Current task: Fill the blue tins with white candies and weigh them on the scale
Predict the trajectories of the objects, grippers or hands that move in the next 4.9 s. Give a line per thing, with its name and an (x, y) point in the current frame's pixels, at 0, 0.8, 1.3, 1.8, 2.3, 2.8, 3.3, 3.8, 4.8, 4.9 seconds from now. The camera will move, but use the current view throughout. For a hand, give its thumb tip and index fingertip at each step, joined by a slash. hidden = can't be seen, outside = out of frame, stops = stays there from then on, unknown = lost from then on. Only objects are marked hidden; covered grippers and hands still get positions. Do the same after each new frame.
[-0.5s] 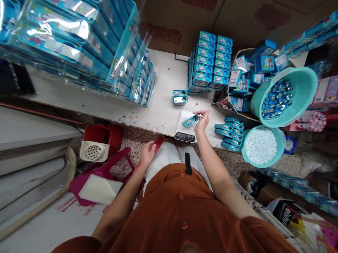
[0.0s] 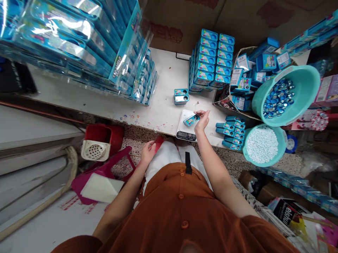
left hand: (155, 144)/(155, 142) (163, 137)/(162, 134) (172, 133)/(171, 131) (162, 145)/(161, 143) (157, 144)/(156, 142) (158, 143)/(157, 141) (159, 139)/(158, 137) (165, 145)/(164, 142) (175, 149)/(173, 145) (173, 148)/(171, 145)
right hand: (210, 111)/(199, 113) (227, 128)/(217, 128) (208, 123)/(206, 121) (196, 115)/(189, 115) (193, 115)/(192, 116) (198, 111)/(197, 110) (209, 121)/(210, 114) (248, 146)/(253, 146) (253, 147)/(252, 148) (257, 147)/(256, 148)

